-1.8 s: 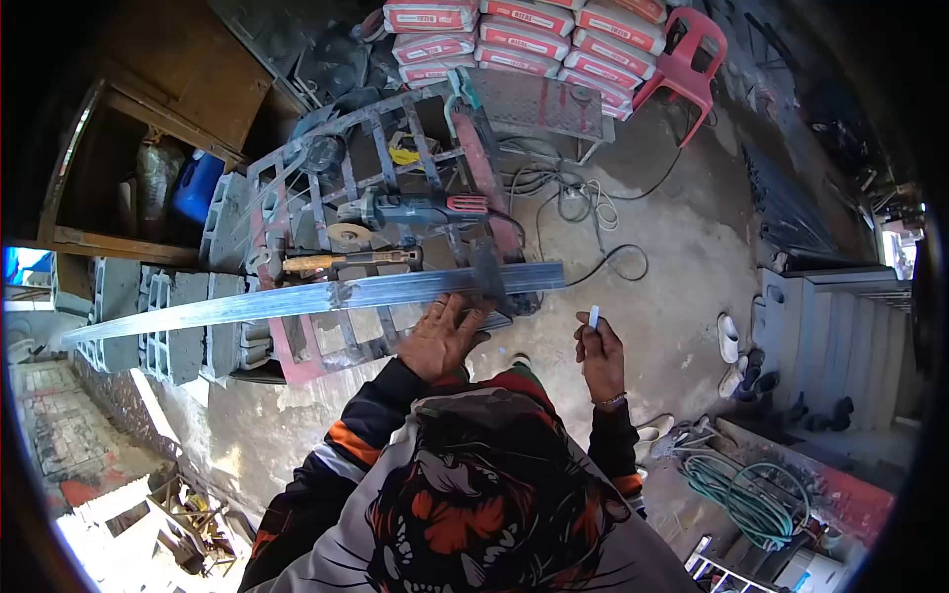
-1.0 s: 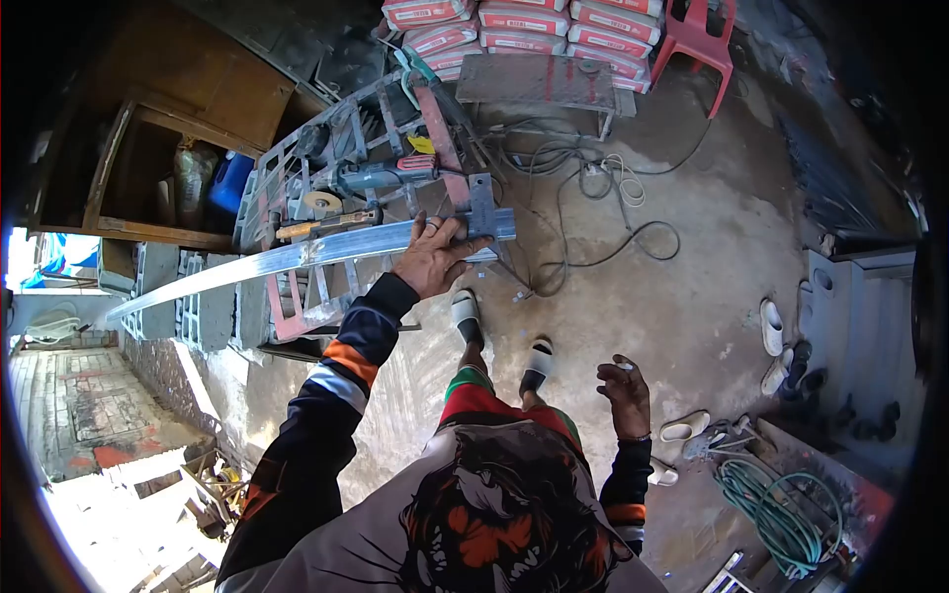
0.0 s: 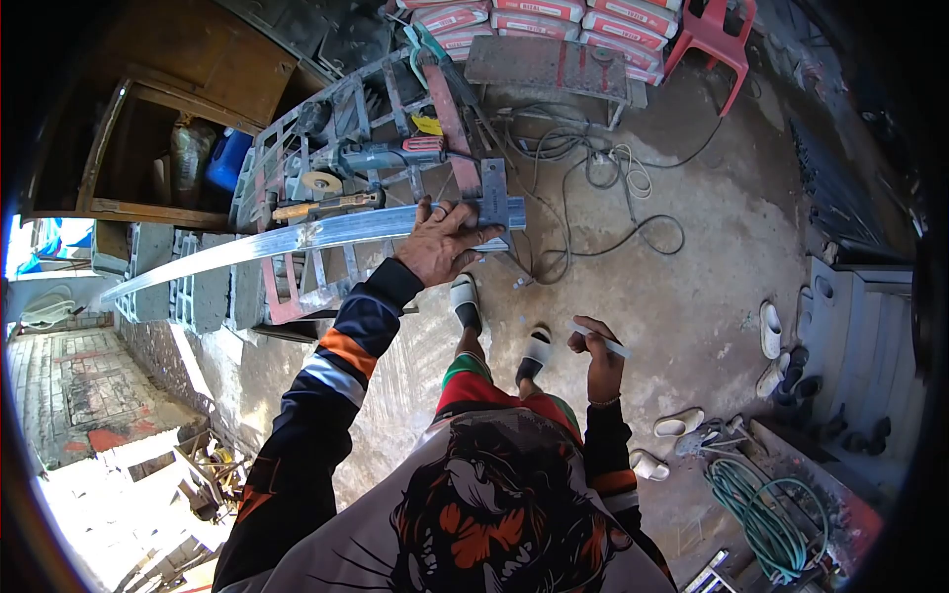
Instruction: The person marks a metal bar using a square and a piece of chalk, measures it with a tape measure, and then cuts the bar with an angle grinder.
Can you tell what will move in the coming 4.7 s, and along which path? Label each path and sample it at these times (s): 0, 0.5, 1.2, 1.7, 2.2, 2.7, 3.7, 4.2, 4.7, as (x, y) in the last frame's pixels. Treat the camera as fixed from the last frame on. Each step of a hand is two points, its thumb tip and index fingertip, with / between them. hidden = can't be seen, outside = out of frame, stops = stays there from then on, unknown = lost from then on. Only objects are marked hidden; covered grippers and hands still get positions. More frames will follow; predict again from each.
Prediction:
steel try square: (494, 199) (494, 198) (494, 198) (495, 197) (494, 196) (493, 196) (493, 199) (491, 203) (402, 192)
white chalk marker: (599, 339) (601, 338) (579, 277) (542, 208) (535, 208) (533, 247) (539, 226) (583, 245) (575, 305)
left hand: (474, 258)/(499, 232) (475, 258)/(500, 232) (474, 258)/(500, 230) (474, 258)/(499, 232) (475, 257)/(500, 232) (474, 260)/(500, 231) (472, 256)/(500, 230) (464, 262)/(489, 235) (408, 235)/(383, 172)
right hand: (593, 334)/(579, 320) (592, 334)/(578, 320) (567, 266)/(558, 265) (526, 201)/(526, 200) (522, 202)/(521, 199) (525, 243)/(528, 242) (521, 230)/(523, 230) (561, 239)/(552, 234) (557, 295)/(548, 296)

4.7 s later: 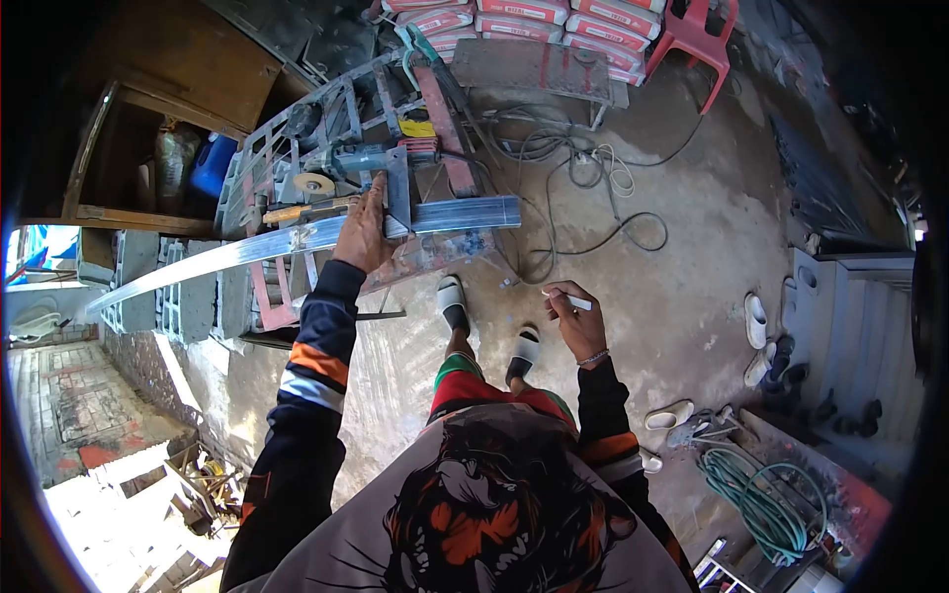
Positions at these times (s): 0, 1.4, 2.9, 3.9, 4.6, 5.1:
steel try square: (397, 193) (402, 210) (489, 194) stops
white chalk marker: (571, 299) (575, 331) (580, 333) (572, 327) (538, 212) (529, 216)
left hand: (404, 236)/(379, 172) (398, 259)/(399, 207) (475, 247)/(493, 219) stops
right hand: (553, 291)/(544, 292) (562, 326)/(555, 328) (562, 329)/(555, 327) (555, 321)/(549, 321) (523, 209)/(525, 203) (515, 213)/(521, 207)

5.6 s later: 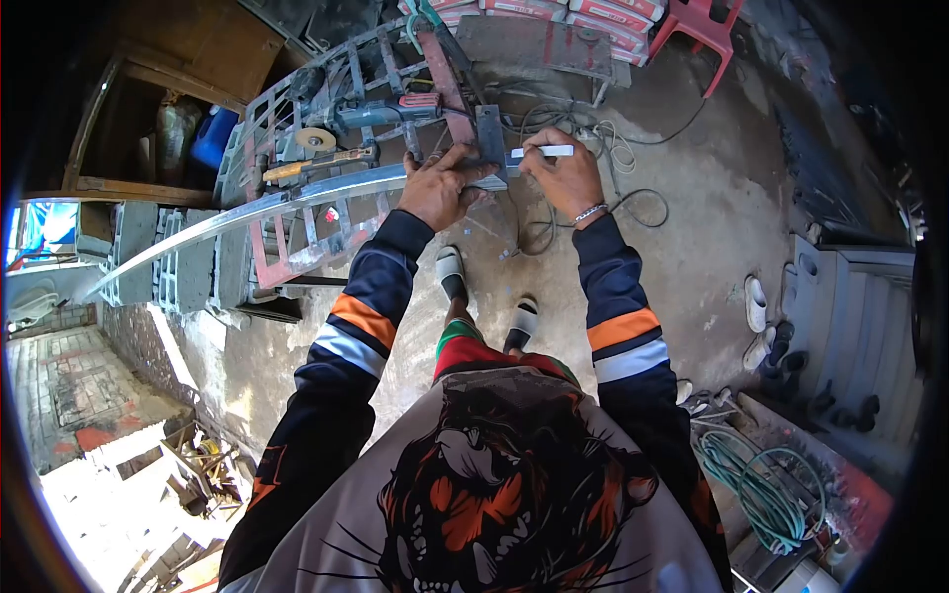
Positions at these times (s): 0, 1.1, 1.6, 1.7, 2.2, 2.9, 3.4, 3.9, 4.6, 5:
long silver metal bar: (292, 197) (294, 196) (287, 198) (288, 197) (254, 200) (298, 181) (289, 205) (290, 195) (307, 182) (317, 181)
steel try square: (489, 142) (441, 137) (406, 130) (408, 131) (414, 123) (417, 137) (420, 171) (420, 165) (480, 165) (489, 163)
white chalk marker: (544, 151) (580, 234) (572, 278) (568, 276) (575, 274) (580, 295) (578, 262) (544, 177) stops
left hand: (480, 197)/(495, 171) (434, 197)/(459, 169) (405, 186)/(422, 157) (404, 183)/(425, 154) (391, 167)/(425, 148) (395, 184)/(428, 152) (397, 215)/(431, 176) (391, 205)/(423, 169) (456, 222)/(483, 183) (467, 219)/(489, 188)
right hand: (528, 153)/(527, 150) (565, 230)/(559, 229) (559, 273)/(553, 271) (555, 271)/(551, 272) (553, 270)/(549, 272) (561, 289)/(556, 288) (559, 251)/(554, 252) (518, 178)/(528, 157) (519, 180)/(523, 161) (519, 181)/(522, 163)

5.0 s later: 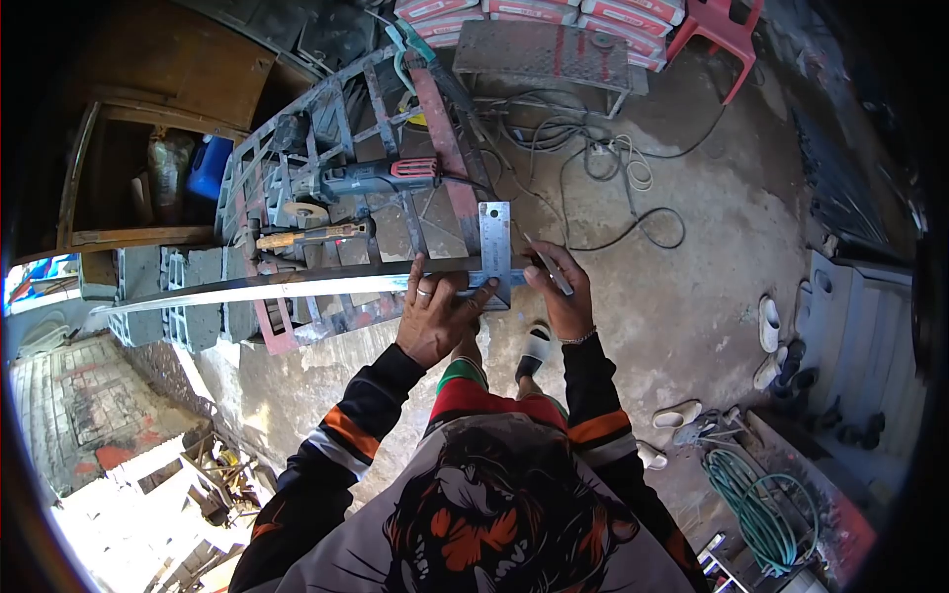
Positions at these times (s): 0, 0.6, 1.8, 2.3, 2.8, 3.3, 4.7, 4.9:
long silver metal bar: (308, 283) (323, 275) (322, 290) stops

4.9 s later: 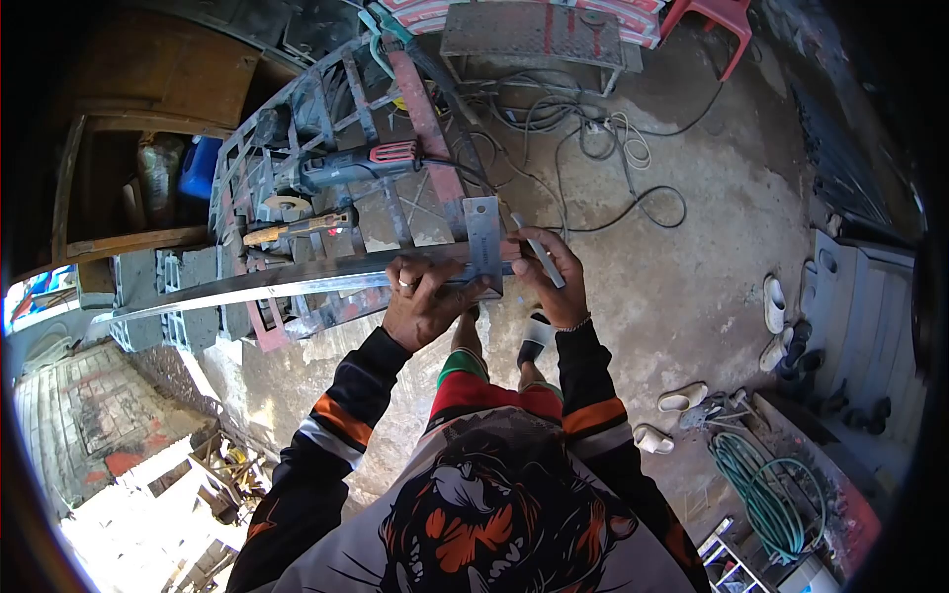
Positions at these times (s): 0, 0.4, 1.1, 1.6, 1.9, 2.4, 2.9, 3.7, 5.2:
long silver metal bar: (305, 280) (301, 281) (280, 286) (279, 287) (277, 289) (291, 288) (292, 284) (275, 278) (206, 291)
steel try square: (483, 243) (484, 236) (483, 231) (482, 231) (482, 233) (396, 243) (392, 239) (352, 221) (234, 174)
white chalk marker: (541, 254) (569, 277) (528, 295) (544, 334) (555, 262) (541, 256) (539, 253) (534, 229) (242, 152)
left hand: (465, 305)/(489, 285) (466, 304)/(485, 279) (466, 304)/(486, 272) (465, 304)/(488, 275) (465, 304)/(486, 277) (400, 310)/(404, 284) (397, 308)/(401, 282) (377, 286)/(368, 256) (256, 182)/(244, 170)
right hand: (515, 267)/(521, 232) (550, 272)/(549, 249) (517, 292)/(520, 274) (531, 334)/(531, 327) (529, 249)/(535, 233) (514, 272)/(520, 236) (515, 264)/(519, 234) (514, 248)/(516, 209) (257, 156)/(241, 150)

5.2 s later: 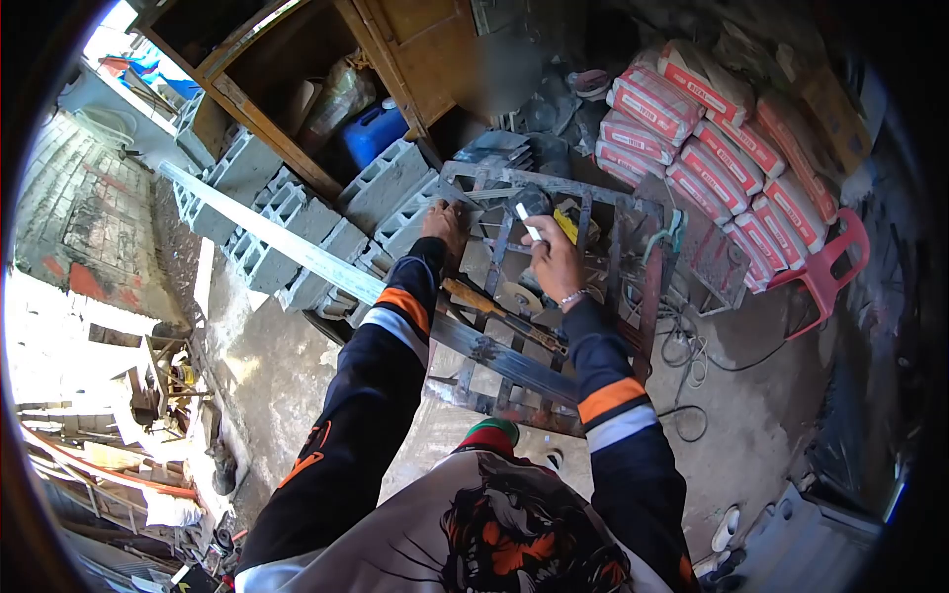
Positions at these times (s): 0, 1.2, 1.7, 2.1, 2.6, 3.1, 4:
long silver metal bar: (389, 299) (439, 322) (475, 347) (479, 348) (426, 320) stops
angle grinder: (556, 301) (579, 305) (591, 282) (687, 331) (617, 287) (609, 290) (621, 300)
left hand: (465, 225)/(459, 203) (450, 333)/(450, 299) (537, 401)/(548, 360) (534, 393)/(539, 351) (483, 295)/(473, 261) (498, 219)/(485, 186) (662, 431)/(679, 394)
right hand: (539, 242)/(528, 221) (581, 312)/(596, 274) (605, 323)/(619, 280) (681, 372)/(706, 338) (620, 317)/(635, 275) (614, 320)/(625, 275) (633, 452)/(667, 358)

